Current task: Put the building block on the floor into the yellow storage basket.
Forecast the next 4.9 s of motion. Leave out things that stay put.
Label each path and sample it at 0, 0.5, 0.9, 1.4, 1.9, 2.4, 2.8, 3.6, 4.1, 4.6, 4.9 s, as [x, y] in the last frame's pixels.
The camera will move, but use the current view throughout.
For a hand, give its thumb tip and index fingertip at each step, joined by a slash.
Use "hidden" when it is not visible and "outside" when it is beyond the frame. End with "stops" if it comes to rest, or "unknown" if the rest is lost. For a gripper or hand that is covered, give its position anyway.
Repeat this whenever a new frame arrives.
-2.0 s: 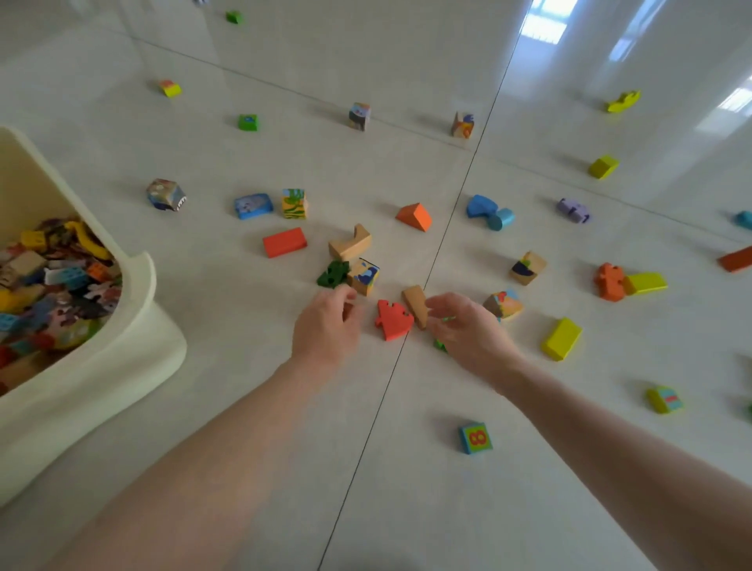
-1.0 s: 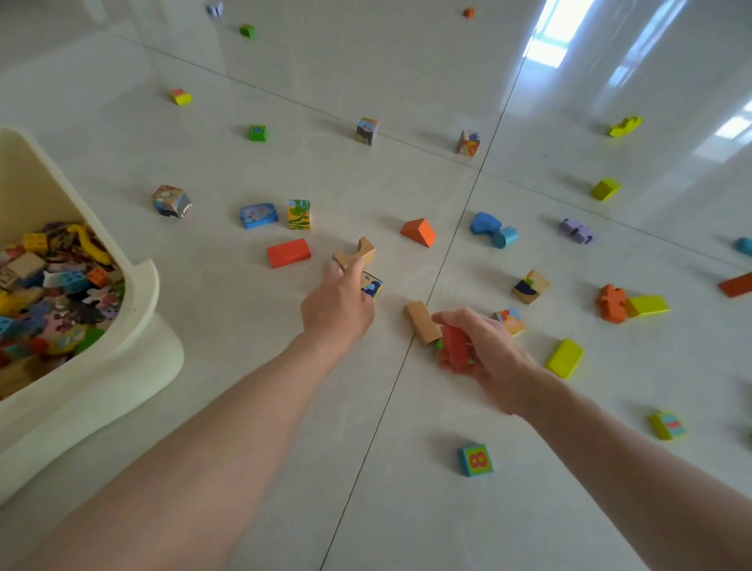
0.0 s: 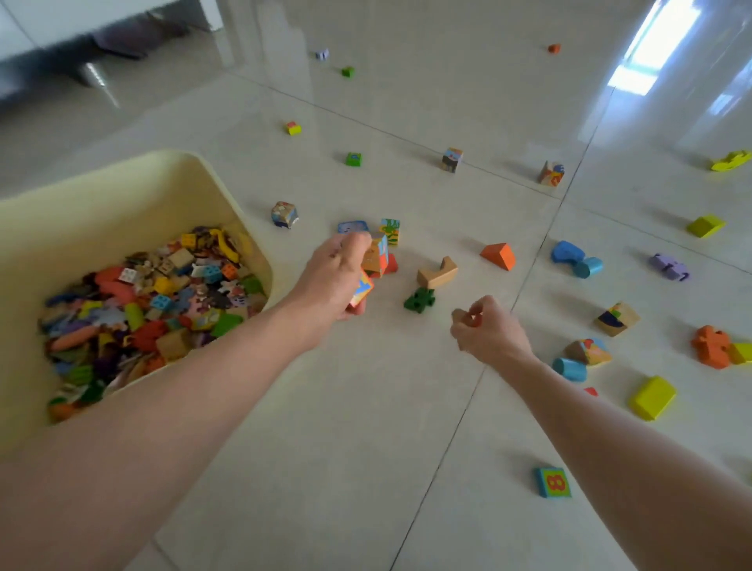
orange and blue square block: [360, 290] [69, 297] hidden hidden hidden hidden hidden hidden hidden hidden hidden
red puzzle-shaped block: [402, 311] [200, 296] [189, 337] hidden hidden hidden hidden hidden hidden hidden hidden
wooden cube with blue and white picture: [375, 253] [65, 263] hidden hidden hidden hidden hidden hidden hidden hidden hidden
plain wooden rectangular block: [462, 317] [211, 275] [212, 317] [206, 318] stops
blue and green number 8 block: [552, 482] [552, 482] [552, 482] [552, 482] [552, 482] [551, 431] [530, 365] [516, 344] [505, 328] [135, 206] [149, 291]
bright green puzzle-shaped block: [521, 369] [521, 369] [521, 369] [521, 369] [521, 369] [521, 369] [521, 369] [549, 358] [519, 310] [151, 168] [167, 272]
red arch block: [591, 391] [591, 391] [591, 391] [591, 391] [591, 391] [591, 391] [587, 404] [727, 482] [629, 395] [283, 233] [222, 286]
light blue angular block: [687, 500] [687, 500] [687, 500] [687, 500] [687, 500] [687, 500] [688, 505] [689, 514] [505, 400] [257, 246] hidden
left hand: [364, 235]/[369, 262] [20, 251]/[72, 279] [77, 298]/[70, 323] [356, 272]/[359, 234] [585, 428]/[557, 397] [550, 402]/[549, 408] [540, 320]/[542, 337] [586, 373]/[546, 359] [542, 282]/[531, 305] [138, 133]/[144, 161] [165, 254]/[160, 264]
right hand: [456, 321]/[468, 311] [170, 270]/[161, 275] [143, 280]/[176, 271] [486, 240]/[466, 250] [639, 395]/[629, 392] [606, 350]/[612, 365] [576, 405]/[588, 379] [671, 474]/[716, 482] [616, 412]/[614, 391] [247, 237]/[249, 208] [181, 262]/[202, 259]

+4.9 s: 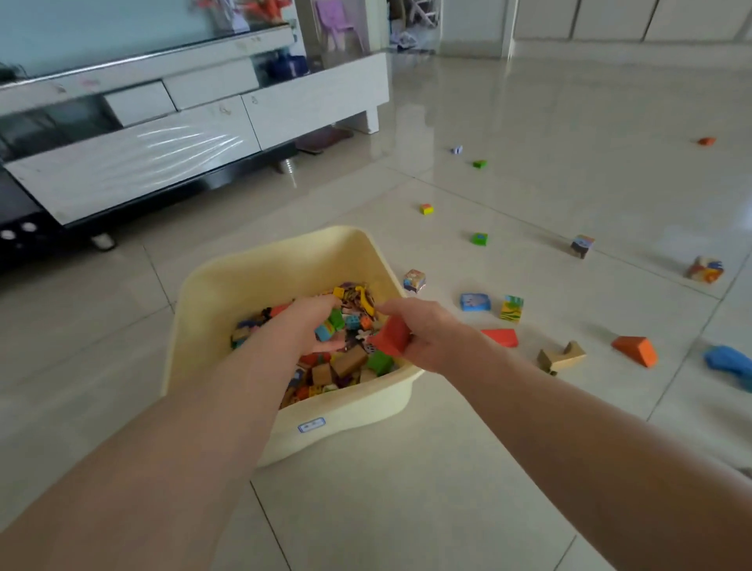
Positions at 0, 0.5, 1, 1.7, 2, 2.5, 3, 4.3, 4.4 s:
bright green puzzle-shaped block: [337, 318] hidden hidden hidden hidden hidden hidden [347, 366] hidden
red arch block: [391, 337] hidden hidden hidden hidden hidden hidden [365, 369] hidden
light blue cylinder block: [733, 501] [733, 501] [733, 501] outside outside outside [644, 369] hidden hidden
wooden block with red and blue picture: outside outside outside outside outside outside [664, 337] hidden hidden
yellow rectangular block: outside outside outside outside outside outside outside [365, 349] hidden
left hand: [343, 305]/[334, 311] [387, 327]/[371, 321] outside/[744, 428] outside outside outside [693, 307]/[688, 352] [367, 248]/[360, 236] [437, 231]/[439, 217]
right hand: [366, 314]/[379, 314] [543, 338]/[542, 327] outside outside outside outside outside [422, 306]/[399, 292] [529, 324]/[502, 312]

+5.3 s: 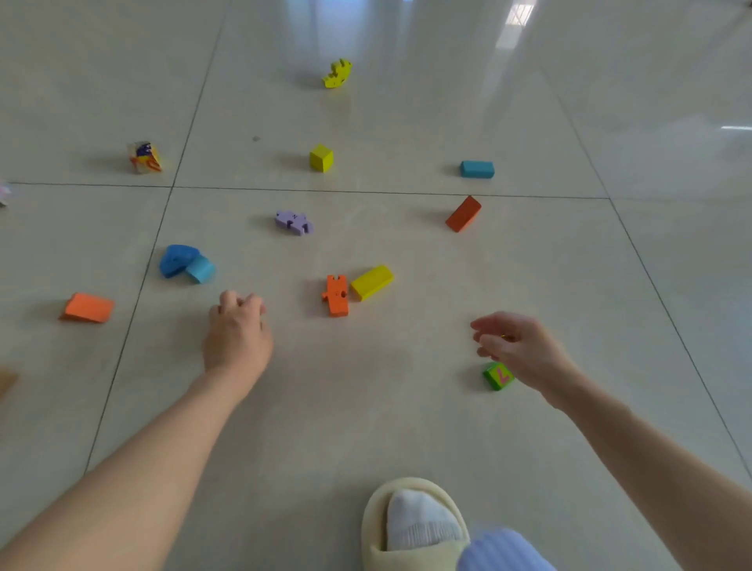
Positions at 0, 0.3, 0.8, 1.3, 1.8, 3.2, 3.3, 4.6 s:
wooden cube with dark picture: [322, 315] [353, 315] [331, 324] [312, 331] [35, 336] outside outside hidden
orange puzzle-shaped block: [336, 295] [336, 295] [335, 289] [313, 278] [49, 236] outside stops
green number block: [498, 374] [498, 374] [505, 345] [393, 317] [266, 285] hidden hidden hidden
yellow puzzle-shaped block: [506, 328] [506, 328] [506, 328] [494, 320] [256, 268] outside stops
left hand: [259, 320]/[258, 310] [351, 284]/[358, 293] [357, 291]/[311, 279] [318, 281]/[304, 301] [57, 242]/[45, 275] outside unknown
right hand: [482, 338]/[468, 329] [502, 349]/[504, 342] [489, 349]/[480, 349] [466, 314]/[503, 298] [235, 255]/[232, 254] outside unknown

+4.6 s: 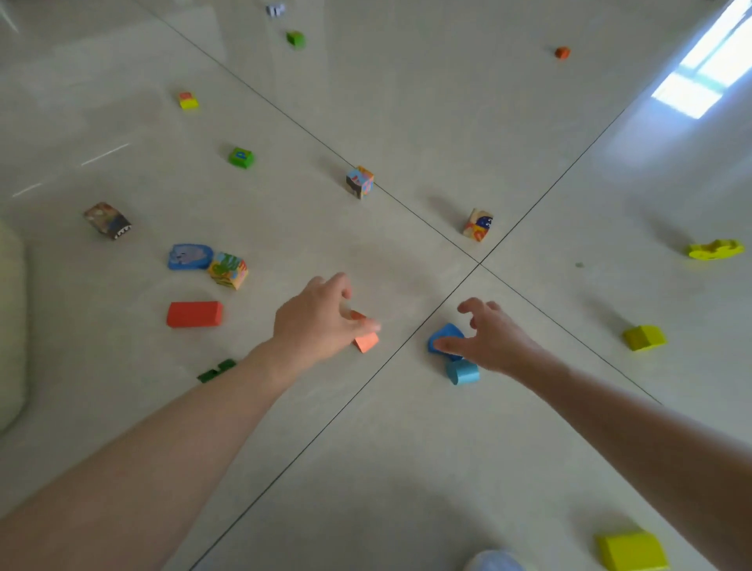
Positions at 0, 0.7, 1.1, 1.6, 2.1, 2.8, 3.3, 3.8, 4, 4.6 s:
plain wooden arch block: hidden [331, 335] [373, 304] outside outside hidden hidden hidden hidden hidden
orange triangular block: [364, 336] [324, 293] [362, 259] [17, 106] outside hidden hidden hidden hidden hidden
dark blue rounded block: [445, 340] [477, 333] [421, 307] [313, 259] outside outside stops
light blue cylinder block: [462, 372] [462, 372] [457, 365] [264, 235] outside outside stops
dark green puzzle-shaped block: [216, 371] [216, 371] [216, 371] [216, 371] [216, 371] [216, 371] [335, 348] [464, 323] [541, 360] hidden
purple puzzle-shaped block: [572, 387] [572, 387] [572, 387] [572, 387] [572, 387] [572, 387] [572, 387] [572, 387] [572, 387] [681, 473]
left hand: [373, 321]/[349, 298] [344, 283]/[338, 305] [384, 252]/[378, 269] outside/[0, 132] outside outside [258, 381]/[245, 327] [463, 328]/[470, 331] [537, 364]/[551, 362] [653, 514]/[623, 477]
right hand: [434, 339]/[456, 308] [446, 308]/[452, 309] [457, 370]/[450, 350] [252, 232]/[227, 227] outside outside [378, 341]/[360, 320] [598, 391]/[586, 369] [581, 407]/[590, 367] [671, 455]/[670, 453]

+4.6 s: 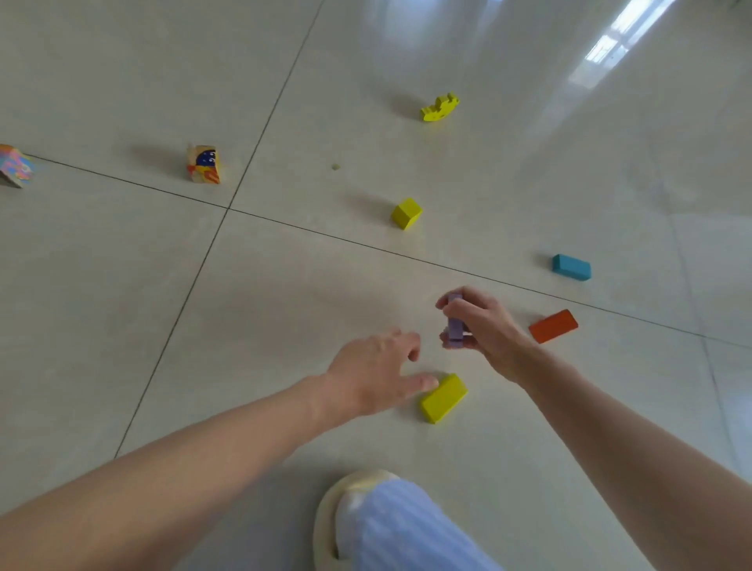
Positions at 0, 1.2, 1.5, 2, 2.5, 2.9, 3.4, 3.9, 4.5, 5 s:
dark green puzzle-shaped block: hidden [278, 325] outside hidden hidden hidden hidden hidden hidden hidden
purple puzzle-shaped block: [455, 320] [464, 274] [260, 280] hidden hidden hidden hidden hidden hidden hidden
yellow rectangular block: [443, 398] [290, 270] outside hidden hidden hidden hidden hidden hidden hidden
dark orange rectangular block: [552, 326] [435, 290] [221, 268] hidden hidden hidden hidden hidden hidden hidden
yellow cube block: [407, 213] [407, 213] [407, 213] [407, 213] [407, 213] [407, 213] [407, 213] [407, 213] [425, 243] hidden
wooden block with orange and navy picture: [204, 164] [204, 164] [204, 164] [204, 164] [204, 164] [204, 164] [204, 164] [204, 164] [312, 184] [408, 202]
left hand: [436, 370]/[415, 350] [299, 259]/[295, 282] outside unknown
right hand: [443, 311]/[439, 310] [436, 276]/[436, 266] [213, 253]/[202, 239] unknown

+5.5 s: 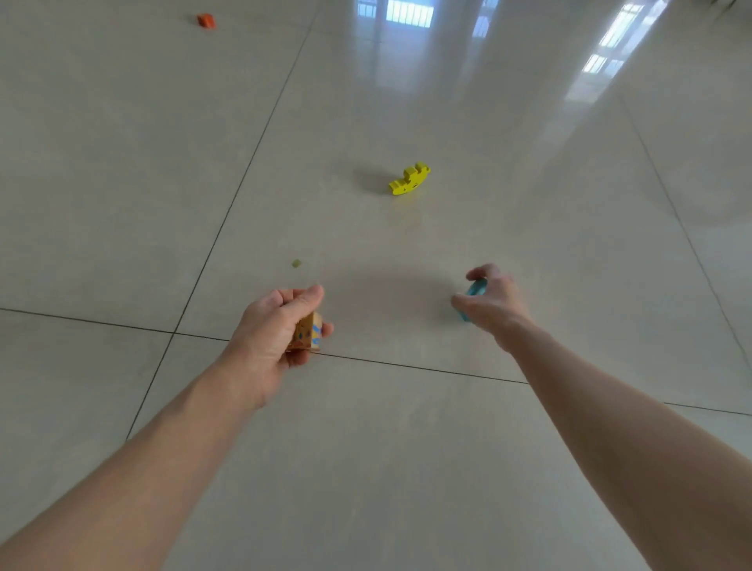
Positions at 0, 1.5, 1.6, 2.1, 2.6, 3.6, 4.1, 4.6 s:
wooden block with orange and navy picture: [307, 332] outside outside hidden hidden hidden hidden hidden
light blue rectangular block: [474, 294] outside outside hidden hidden hidden hidden hidden
yellow curved notched block: [409, 180] outside outside hidden hidden hidden hidden hidden
left hand: [322, 286]/[313, 296] outside outside unknown
right hand: [454, 299]/[464, 280] outside unknown

